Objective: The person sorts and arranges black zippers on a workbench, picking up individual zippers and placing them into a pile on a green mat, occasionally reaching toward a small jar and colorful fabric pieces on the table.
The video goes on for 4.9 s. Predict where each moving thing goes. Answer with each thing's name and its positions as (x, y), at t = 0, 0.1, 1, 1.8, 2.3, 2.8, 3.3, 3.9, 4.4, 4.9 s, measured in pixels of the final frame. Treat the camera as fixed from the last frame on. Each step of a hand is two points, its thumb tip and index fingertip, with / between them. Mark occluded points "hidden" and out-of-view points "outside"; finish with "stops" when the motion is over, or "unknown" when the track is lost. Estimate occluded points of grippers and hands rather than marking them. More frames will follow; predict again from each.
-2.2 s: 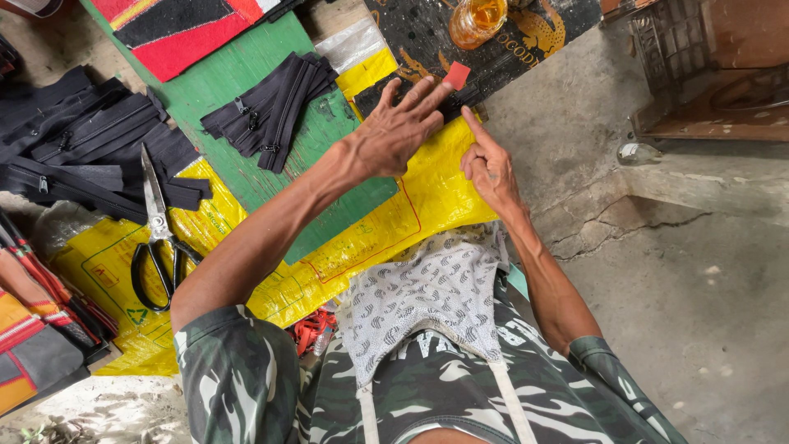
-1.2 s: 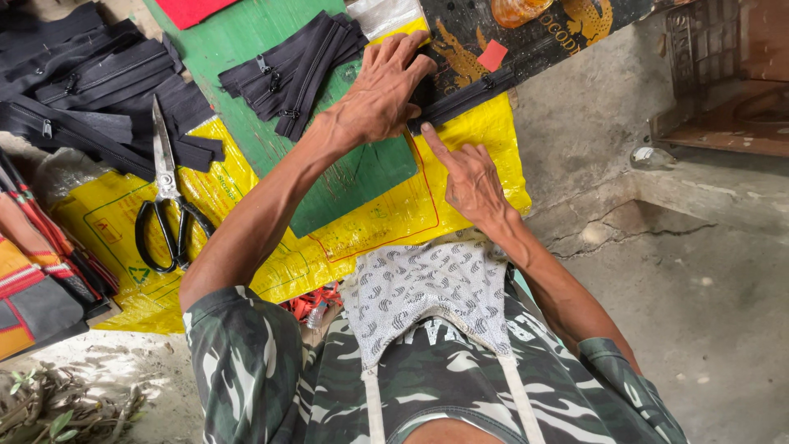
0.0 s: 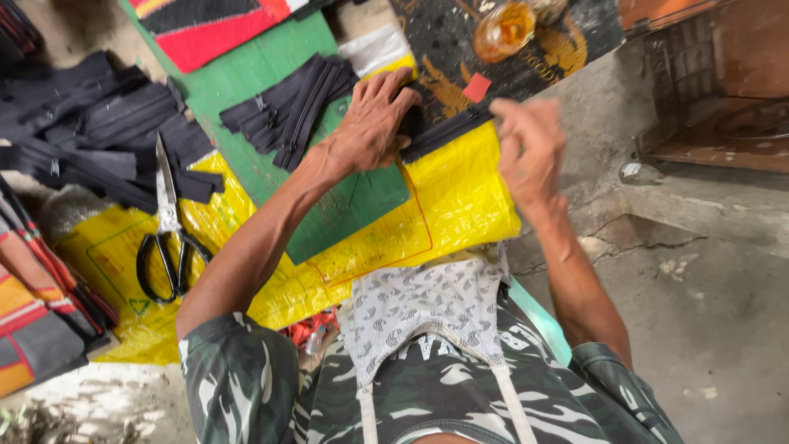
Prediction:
right hand: (511, 133)/(491, 118) (548, 89)/(526, 70) (514, 136)/(497, 111) (516, 144)/(499, 110) (515, 151)/(498, 112) (504, 147)/(478, 136) (558, 43)/(528, 34) (560, 72)/(542, 64) (489, 177)/(479, 121) (459, 187)/(442, 139)

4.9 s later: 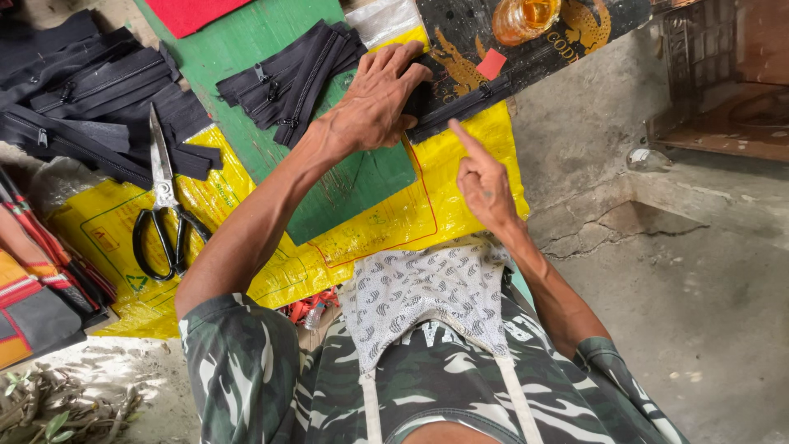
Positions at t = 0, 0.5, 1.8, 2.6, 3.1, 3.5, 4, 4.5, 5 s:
black zipper: (459, 109) (459, 109) outside outside outside outside outside hidden hidden
black zipper: (309, 89) (309, 89) (309, 89) (309, 89) (309, 89) (309, 89) (354, 36) (418, 28) (505, 96)
left hand: (405, 127)/(427, 74) (405, 126)/(427, 73) outside outside outside (306, 0)/outside (319, 32)/(309, 8) (411, 46)/(408, 51) (515, 84)/(499, 106)
right hand: (465, 175)/(449, 125) (502, 123)/(505, 85) outside outside unknown

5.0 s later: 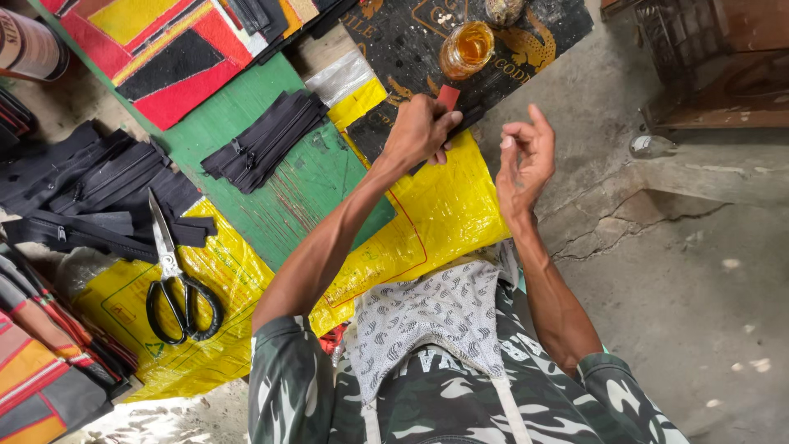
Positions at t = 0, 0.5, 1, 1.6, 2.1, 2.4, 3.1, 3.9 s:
black zipper: (461, 122) (463, 118) (441, 132) (433, 139) (429, 140) (419, 131) stops
left hand: (458, 115)/(449, 136) (459, 111)/(449, 136) (407, 159)/(398, 142) (404, 164)/(391, 138) (402, 165)/(391, 139) (392, 164)/(372, 135) (399, 140)/(395, 86) (393, 134)/(390, 77)
right hand: (509, 138)/(533, 108) (492, 131)/(504, 97) (489, 127)/(499, 94) (451, 130)/(492, 95) (414, 156)/(474, 103) (395, 171)/(454, 106) (510, 62)/(482, 37) (520, 66)/(485, 52)

